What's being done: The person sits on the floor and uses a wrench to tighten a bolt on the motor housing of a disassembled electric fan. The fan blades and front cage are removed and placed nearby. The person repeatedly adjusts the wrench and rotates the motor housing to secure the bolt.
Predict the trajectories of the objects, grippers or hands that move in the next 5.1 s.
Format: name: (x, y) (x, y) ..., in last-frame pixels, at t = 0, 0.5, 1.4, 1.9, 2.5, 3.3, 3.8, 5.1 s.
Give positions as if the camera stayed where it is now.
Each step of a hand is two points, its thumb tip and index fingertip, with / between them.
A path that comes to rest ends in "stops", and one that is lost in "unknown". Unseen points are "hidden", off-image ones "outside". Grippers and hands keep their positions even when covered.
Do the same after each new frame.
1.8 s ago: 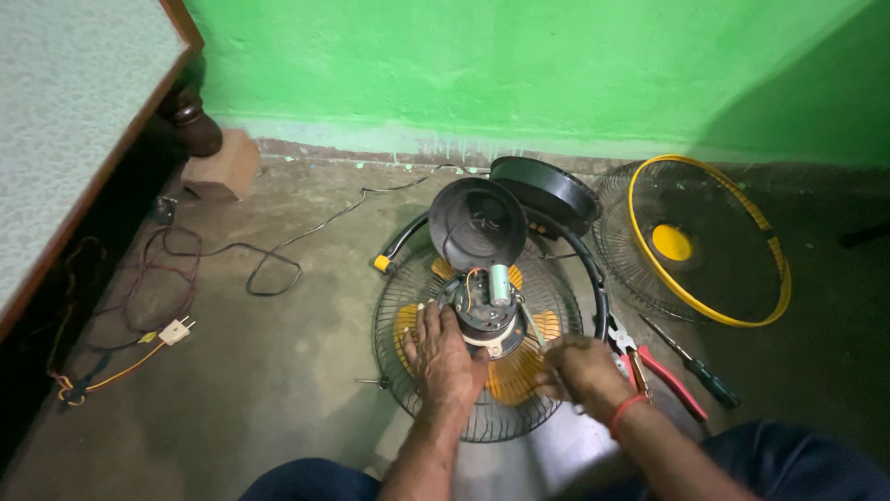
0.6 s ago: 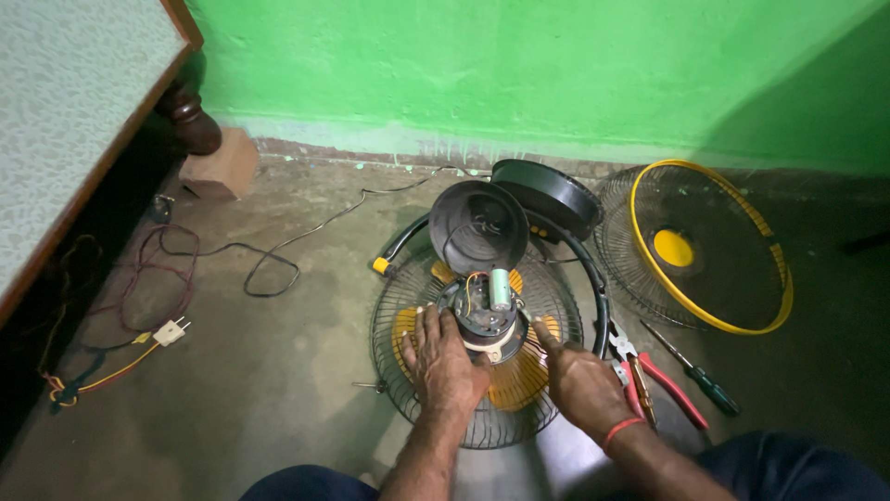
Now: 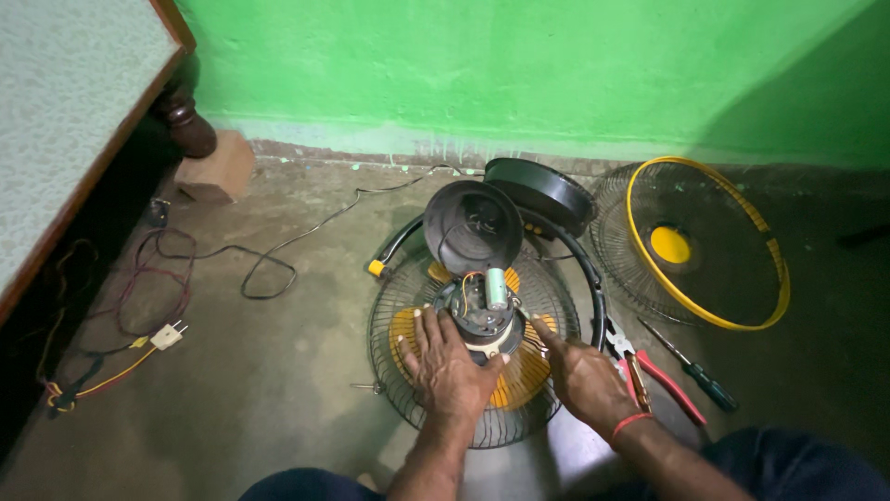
silver wrench: (545, 347) (572, 325) (546, 351) (549, 355) (532, 361) (530, 373) stops
left hand: (504, 361)/(438, 309) (500, 358)/(437, 307) (501, 358)/(437, 306) (495, 354)/(435, 309) (532, 397)/(535, 399) (535, 396)/(540, 405) (535, 406)/(540, 404) (532, 394)/(535, 406)
right hand: (562, 358)/(540, 318) (588, 344)/(549, 308) (556, 363)/(537, 324) (551, 366)/(538, 326) (554, 389)/(543, 362) (550, 393)/(539, 387) (535, 378)/(540, 386) (651, 358)/(658, 375)

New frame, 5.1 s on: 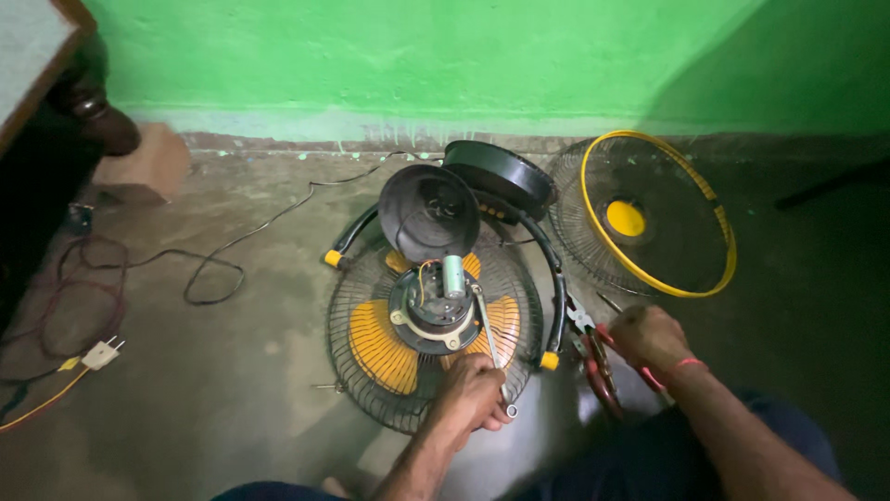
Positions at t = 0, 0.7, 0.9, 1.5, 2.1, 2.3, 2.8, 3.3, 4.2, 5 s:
silver wrench: (492, 349) (492, 350) (493, 345) (495, 346) (494, 343) (495, 344) (494, 342) (495, 341) (519, 334) (519, 331)
amber tester screwdriver: (602, 365) (598, 357) (602, 338) (505, 271) (491, 273) (490, 279) (484, 279) (480, 279) stops
left hand: (498, 375)/(501, 386) (498, 376)/(502, 384) (498, 370)/(502, 380) (504, 369)/(506, 374) (502, 368)/(507, 373) (503, 367)/(508, 373) (502, 369)/(510, 373) (500, 368)/(513, 374) (536, 351)/(546, 363) (538, 353)/(549, 363)
right hand: (609, 328)/(617, 342) (589, 345)/(605, 349) (595, 331)/(633, 328) (520, 273)/(518, 258) (506, 276)/(499, 268) (503, 290)/(493, 281) (500, 286)/(491, 278) (501, 284)/(501, 288) (504, 278)/(497, 278) (498, 273)/(500, 276)

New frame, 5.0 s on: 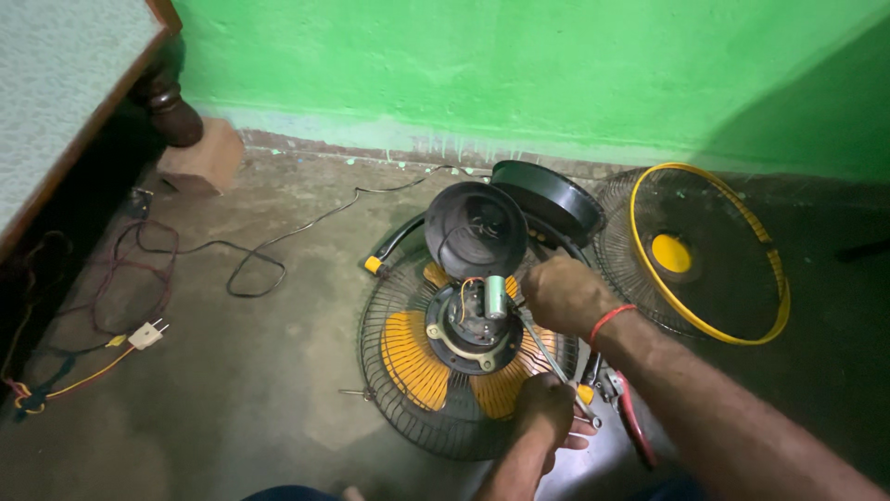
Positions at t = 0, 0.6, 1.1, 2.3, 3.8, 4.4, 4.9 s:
silver wrench: (552, 362) (520, 365) (516, 370) (510, 371) stops
amber tester screwdriver: (524, 299) (522, 300) (530, 306) (545, 311) (522, 296) stops
left hand: (570, 387)/(581, 399) (519, 388)/(526, 393) (516, 394)/(526, 396) (507, 393)/(512, 393) (511, 403)/(517, 384) stops

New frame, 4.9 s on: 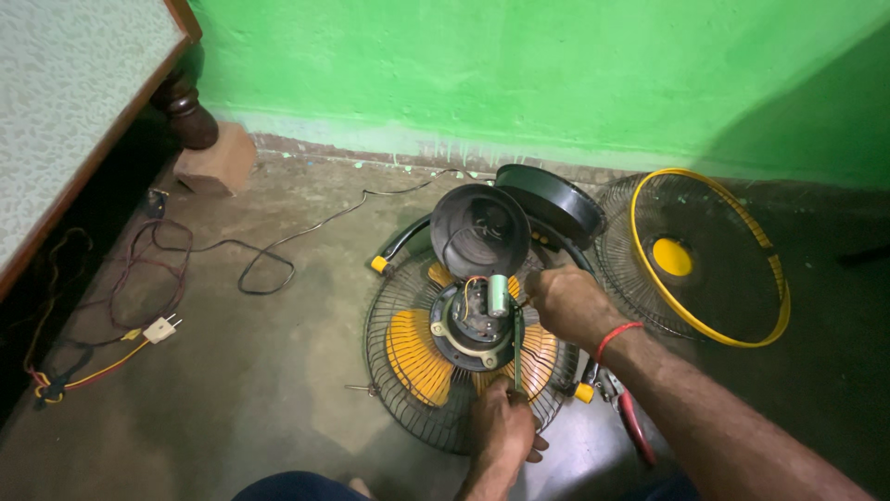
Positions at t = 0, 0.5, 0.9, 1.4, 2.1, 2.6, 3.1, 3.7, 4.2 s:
silver wrench: (517, 369) (522, 370) (528, 369) (523, 368) (529, 380) (529, 380) (529, 380) (531, 367) (565, 364)
amber tester screwdriver: (528, 299) (530, 299) (536, 298) (532, 296) (528, 291) (535, 277) (539, 280) (546, 281) (547, 280)
left hand: (517, 403)/(525, 391) (522, 401)/(524, 385) (534, 402)/(538, 395) (530, 407)/(534, 400) (508, 334)/(506, 336) (526, 281)/(535, 263) (543, 274)/(538, 270) (545, 272)/(546, 267) (548, 275)/(552, 268)
right hand: (538, 298)/(534, 294) (540, 295)/(533, 291) (545, 296)/(539, 292) (540, 298)/(536, 293) (534, 295)/(530, 261) (539, 285)/(536, 234) (542, 318)/(555, 266) (515, 382)/(530, 385) (551, 370)/(555, 356)

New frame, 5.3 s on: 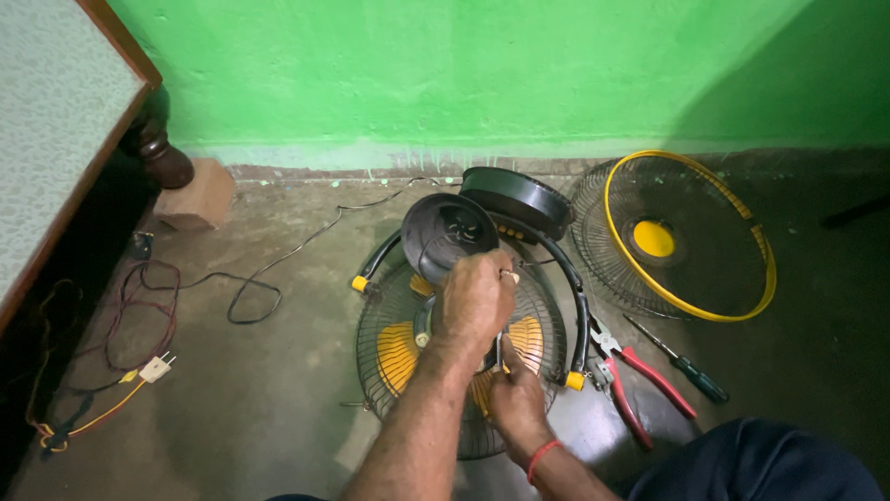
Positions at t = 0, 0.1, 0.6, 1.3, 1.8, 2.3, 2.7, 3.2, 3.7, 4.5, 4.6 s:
silver wrench: (499, 367) (499, 367) (503, 367) (509, 359) (536, 355) (525, 361) (512, 361) (519, 361) (522, 358) stops
left hand: (507, 274)/(509, 269) (506, 275)/(507, 271) (511, 267)/(514, 267) (505, 266)/(517, 277) (505, 263)/(515, 280) (503, 262)/(515, 280) (504, 262)/(515, 280) (516, 270)/(517, 267) (489, 287)/(499, 270) (496, 295)/(505, 273) (496, 297)/(507, 274)
right hand: (500, 379)/(502, 336) (498, 374)/(505, 333) (503, 376)/(508, 347) (508, 375)/(499, 386) (538, 365)/(537, 381) (522, 382)/(522, 354) (504, 383)/(511, 355) (512, 380)/(514, 352) (513, 378)/(508, 352) (524, 383)/(527, 352) (524, 383)/(528, 351)

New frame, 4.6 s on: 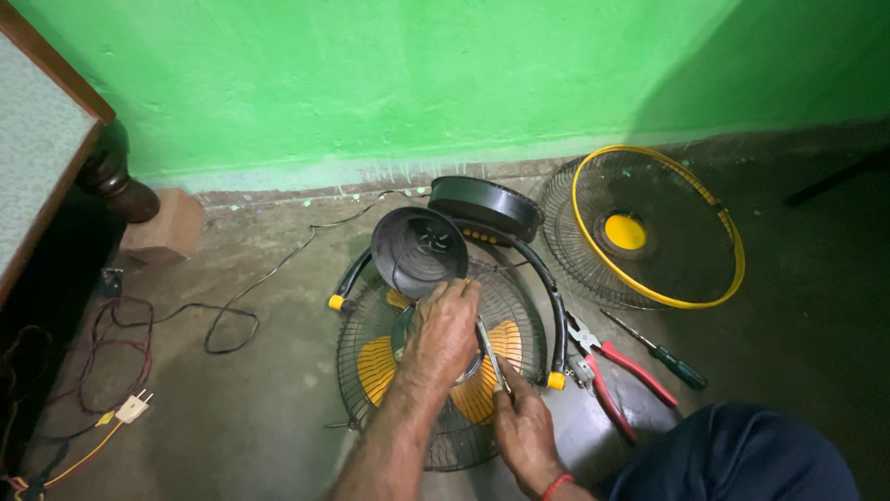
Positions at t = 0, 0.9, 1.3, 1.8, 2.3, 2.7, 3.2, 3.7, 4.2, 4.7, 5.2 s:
silver wrench: (498, 370) (494, 370) (489, 372) (511, 360) (504, 358) (502, 360) (487, 364) (503, 361) (504, 361) (517, 351) (515, 352)
right hand: (502, 392)/(505, 359) (501, 391)/(502, 360) (490, 393)/(490, 368) (522, 372)/(514, 364) (516, 380)/(507, 348) (509, 394)/(499, 340) (491, 415)/(493, 351) (524, 405)/(501, 343) (527, 405)/(502, 347) (548, 378)/(509, 340) (537, 378)/(507, 342)

